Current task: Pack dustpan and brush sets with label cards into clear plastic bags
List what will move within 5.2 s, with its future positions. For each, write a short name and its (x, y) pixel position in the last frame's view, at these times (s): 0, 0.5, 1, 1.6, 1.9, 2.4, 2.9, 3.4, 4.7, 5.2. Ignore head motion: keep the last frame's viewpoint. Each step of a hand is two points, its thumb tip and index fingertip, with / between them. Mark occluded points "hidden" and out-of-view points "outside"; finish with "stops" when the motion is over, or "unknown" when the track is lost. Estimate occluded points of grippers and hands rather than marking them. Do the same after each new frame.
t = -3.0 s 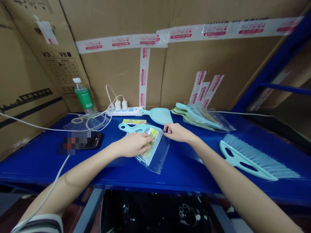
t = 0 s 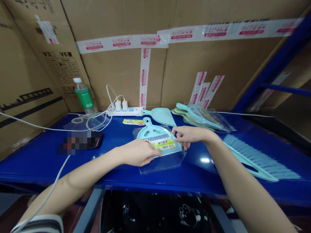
left hand: (151, 158)/(159, 158) (148, 154)/(157, 153) (146, 154)/(151, 155) (145, 156)/(151, 156) (139, 154)/(145, 156) (133, 153)/(139, 156) (137, 158)/(139, 159) (140, 156)/(139, 154) (143, 152)/(140, 155) (142, 147)/(141, 150)
right hand: (174, 143)/(171, 140) (172, 144)/(173, 140) (172, 150)/(173, 140) (171, 158)/(173, 141) (173, 158)/(172, 141) (172, 158)/(168, 141) (172, 157)/(170, 141) (171, 158)/(167, 136) (164, 151)/(168, 157) (167, 150)/(168, 154)

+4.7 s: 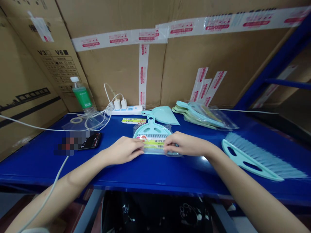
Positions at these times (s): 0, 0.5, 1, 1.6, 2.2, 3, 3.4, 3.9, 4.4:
left hand: (142, 152)/(139, 155) (142, 147)/(140, 149) (141, 144)/(138, 146) (139, 143)/(138, 144) stops
right hand: (164, 150)/(168, 157) (167, 150)/(168, 153) (166, 146)/(171, 147) (166, 146)/(170, 142) (170, 146)/(168, 143) (172, 145)/(170, 144) (169, 147)/(176, 149) (168, 147)/(182, 145) (168, 148)/(181, 147)

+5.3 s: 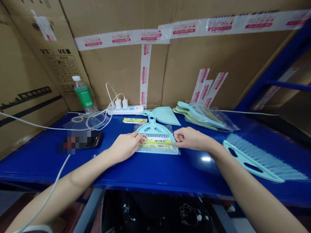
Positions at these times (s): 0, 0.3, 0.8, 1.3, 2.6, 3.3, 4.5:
left hand: (137, 142)/(139, 143) (134, 142)/(138, 141) (134, 142)/(139, 142) (141, 146)/(153, 146) (131, 142)/(139, 147) (124, 141)/(133, 146) (129, 138)/(134, 140)
right hand: (176, 145)/(181, 143) (176, 145)/(179, 143) (176, 144)/(169, 145) (163, 145)/(164, 148) (170, 143)/(174, 141) (177, 146)/(175, 142) (173, 138)/(172, 139)

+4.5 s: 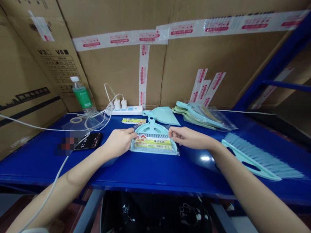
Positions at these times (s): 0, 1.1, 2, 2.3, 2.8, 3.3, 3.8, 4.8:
bagged light blue dustpan and brush set with label: (154, 138) (156, 138) (157, 134) (161, 135) (161, 135) (156, 131) (161, 118) (200, 111)
left hand: (128, 138)/(133, 140) (137, 147)/(139, 149) (136, 143)/(142, 140) (132, 139)/(135, 131) (142, 142)/(133, 140) (140, 139)/(132, 139) (139, 135)/(136, 124) (136, 142)/(140, 135)
right hand: (172, 138)/(171, 139) (170, 120)/(162, 120) (164, 131)/(160, 127) (168, 128)/(162, 123) (167, 126)/(164, 118) (162, 145)/(149, 136) (174, 125)/(158, 122) (198, 115)/(195, 108)

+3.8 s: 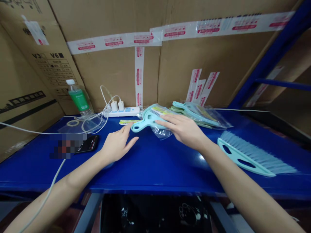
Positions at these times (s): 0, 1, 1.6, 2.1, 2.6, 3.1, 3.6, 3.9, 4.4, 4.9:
bagged light blue dustpan and brush set with label: (156, 119) (195, 110) (196, 109) (195, 109) (194, 108) (196, 110) stops
light blue dustpan: (161, 116) (161, 116) (161, 116) (161, 116) (161, 116) (161, 116) (162, 122) (161, 128) (161, 134) (160, 140)
left hand: (136, 137)/(133, 125) (134, 144)/(137, 136) (133, 145)/(137, 139) (133, 145)/(136, 140) (133, 146)/(136, 141) (133, 146)/(136, 142) (133, 146)/(135, 142) (133, 146)/(135, 142) (133, 143)/(137, 137) (136, 143)/(137, 136)
right hand: (170, 125)/(155, 123) (194, 115)/(191, 108) (194, 114)/(190, 107) (190, 115)/(188, 107) (181, 115)/(177, 108) (171, 128)/(165, 125) (171, 134)/(168, 136) (169, 143)/(169, 144) (173, 154)/(170, 153) (177, 161)/(173, 160)

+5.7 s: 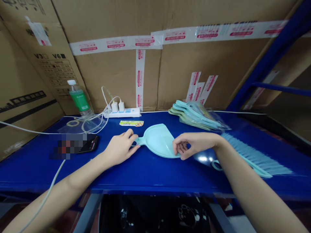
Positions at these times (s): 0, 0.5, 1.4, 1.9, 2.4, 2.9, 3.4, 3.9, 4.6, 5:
right hand: (180, 162)/(177, 158) (176, 157)/(179, 158) (175, 155)/(180, 155) (177, 158)/(178, 153) (174, 153)/(179, 151) (176, 157)/(178, 152) (176, 157)/(177, 152) (176, 156)/(178, 151) (180, 156)/(183, 153) (198, 162)/(191, 153)

